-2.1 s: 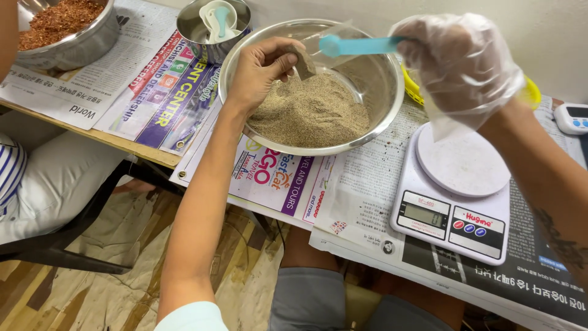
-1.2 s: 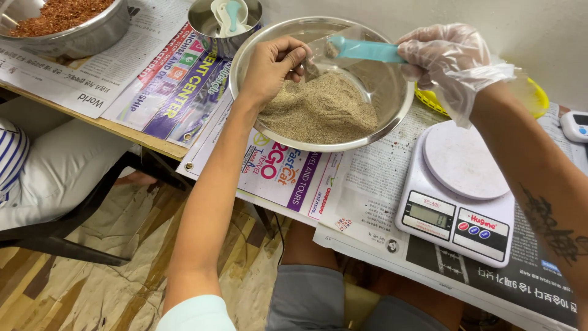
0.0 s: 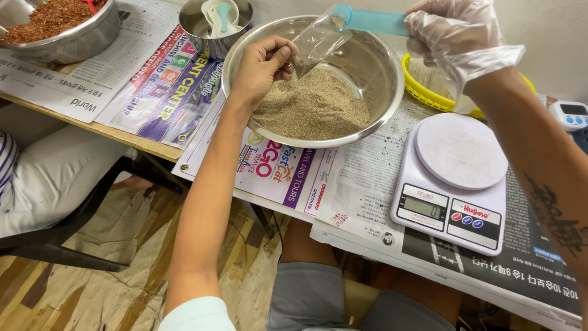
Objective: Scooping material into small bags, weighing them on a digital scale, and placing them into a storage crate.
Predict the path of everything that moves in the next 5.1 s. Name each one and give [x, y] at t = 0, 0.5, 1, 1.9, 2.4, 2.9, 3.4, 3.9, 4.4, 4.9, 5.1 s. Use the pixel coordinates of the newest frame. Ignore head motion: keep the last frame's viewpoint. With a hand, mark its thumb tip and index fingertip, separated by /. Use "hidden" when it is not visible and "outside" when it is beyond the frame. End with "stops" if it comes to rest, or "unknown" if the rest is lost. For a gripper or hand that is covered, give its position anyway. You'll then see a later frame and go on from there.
blue plastic measuring scoop: [373, 21] [345, 103] [347, 112] stops
small clear bag with brown powder: [317, 42] [278, 38] [352, 37] [506, 111] [492, 112] [490, 115] [488, 124] [476, 126] [485, 119] [481, 121] [475, 120]
left hand: [291, 49]/[297, 52] [272, 41]/[274, 35] [342, 49]/[339, 41] [490, 111]/[492, 105] [480, 135]/[473, 111] [479, 130]/[472, 126] [482, 132]/[474, 132] [486, 139]/[469, 135] [487, 133]/[480, 127] [481, 136]/[474, 132] [483, 142]/[473, 134]
right hand: [410, 17]/[405, 23] [375, 73]/[383, 98] [424, 66]/[422, 56] [481, 122]/[494, 109] [486, 127]/[484, 124] [486, 126]/[489, 126] [478, 132]/[481, 128] [464, 141]/[469, 135] [471, 131]/[470, 129] [473, 134]/[469, 132] [478, 130]/[475, 127]

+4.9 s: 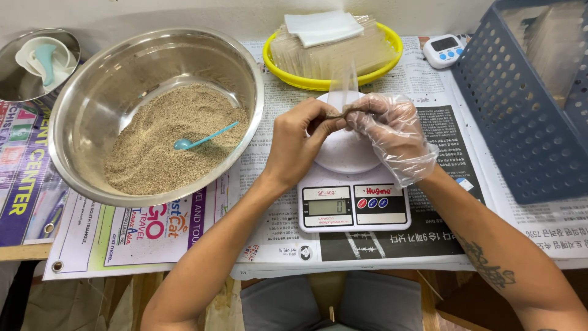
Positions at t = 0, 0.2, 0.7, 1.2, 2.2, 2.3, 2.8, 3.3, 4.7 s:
small clear bag with brown powder: [344, 101] [338, 103] [343, 110] [346, 109] [344, 108] [342, 110] [339, 108] [342, 110] [340, 119]
left hand: [346, 119]/[338, 118] [350, 125]/[338, 119] [349, 130]/[334, 107] [339, 117]/[330, 106] [334, 116]/[327, 113] [335, 116]/[316, 110] [336, 122]/[337, 101] [334, 119]/[335, 98] [336, 115]/[335, 111]
right hand: [346, 113]/[342, 113] [346, 109]/[343, 107] [351, 112]/[352, 105] [355, 114]/[355, 105] [354, 109]/[380, 101] [351, 110]/[378, 107] [346, 117]/[353, 91] [349, 114]/[359, 93] [344, 110]/[355, 109]

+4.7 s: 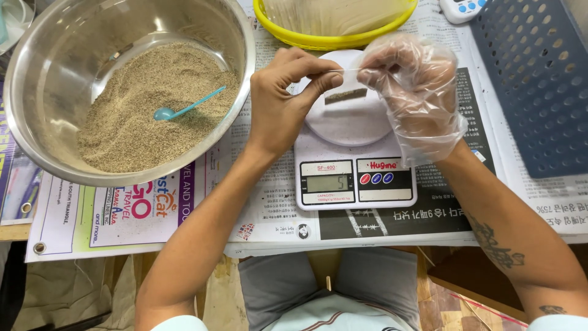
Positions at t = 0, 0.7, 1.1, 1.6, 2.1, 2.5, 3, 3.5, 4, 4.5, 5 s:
left hand: [342, 76]/[340, 71] [340, 79]/[336, 73] [336, 69]/[332, 63] [338, 69]/[336, 69] [334, 65]/[330, 68] [332, 64]/[326, 65] [331, 60]/[322, 61] [336, 65]/[326, 65] [348, 71]/[344, 63] [354, 54]/[350, 55] [368, 67]/[362, 59]
right hand: [350, 70]/[363, 69] [358, 67]/[370, 54] [362, 64]/[365, 71] [365, 61]/[370, 65] [356, 68]/[374, 48] [373, 54]/[370, 43] [377, 51]/[374, 42] [364, 65]/[378, 36] [359, 69]/[370, 43] [354, 67]/[366, 41] [362, 66]/[364, 61]

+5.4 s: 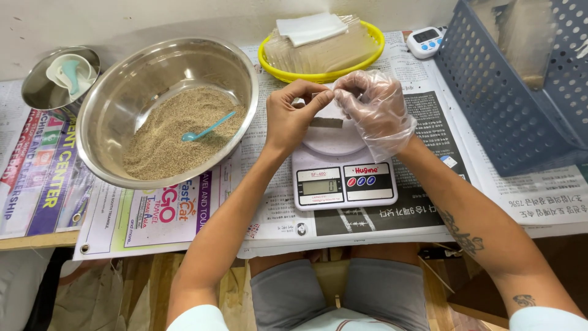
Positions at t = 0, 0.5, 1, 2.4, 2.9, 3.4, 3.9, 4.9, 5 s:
small clear bag with brown powder: [328, 109] [329, 103] [331, 96] [320, 93] [325, 103] [332, 105] [330, 113] stops
left hand: [336, 92]/[332, 88] [327, 89]/[326, 90] [311, 80]/[321, 85] [309, 85]/[310, 87] [323, 95]/[322, 91] [325, 96]/[323, 98] [317, 105]/[305, 79] [297, 84]/[298, 75] [297, 83]/[299, 76]
right hand: [332, 90]/[332, 89] [341, 84]/[340, 81] [346, 83]/[349, 81] [355, 71]/[358, 79] [334, 99]/[350, 82] [350, 80]/[358, 65] [344, 103]/[337, 99] [364, 70]/[360, 75] [364, 67]/[360, 75]

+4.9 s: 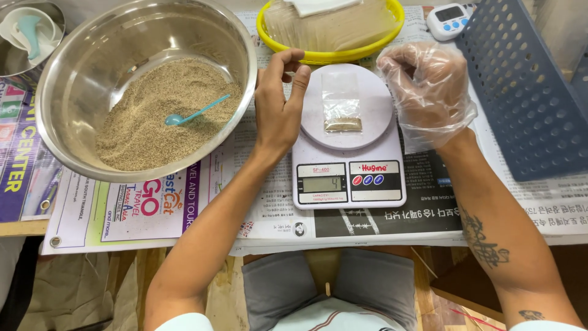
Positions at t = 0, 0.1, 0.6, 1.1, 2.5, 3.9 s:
small clear bag with brown powder: [342, 103] [342, 103] [342, 103] [342, 103] [474, 86] [570, 57]
left hand: [305, 68]/[305, 57] [305, 68]/[307, 58] [316, 72]/[307, 60] [334, 114]/[322, 75] [486, 62]/[483, 72] [572, 16]/outside
right hand: [387, 57]/[380, 62] [387, 54]/[380, 63] [394, 51]/[382, 53] [369, 72]/[364, 59] [485, 67]/[478, 68] [555, 92]/[552, 94]

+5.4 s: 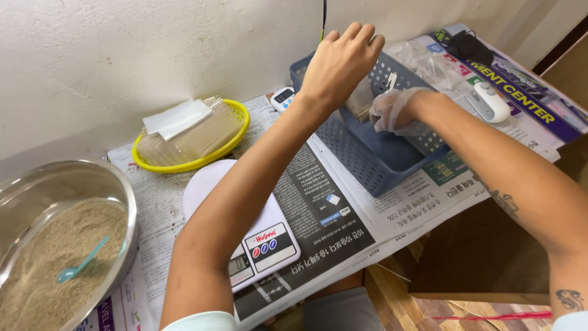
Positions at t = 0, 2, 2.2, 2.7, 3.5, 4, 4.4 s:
small empty clear bag: hidden hidden hidden [203, 134] [194, 127] [208, 153] [206, 173]
left hand: [354, 53]/[368, 50] outside outside [199, 164]/[188, 152] [168, 139]/[168, 127] [192, 155]/[196, 156] [199, 169]/[196, 163]
right hand: [378, 128]/[381, 131] [210, 135]/[210, 135] [202, 138]/[215, 144] [209, 135]/[217, 133] [239, 121]/[235, 101] [220, 142]/[217, 131] [210, 156]/[210, 152]

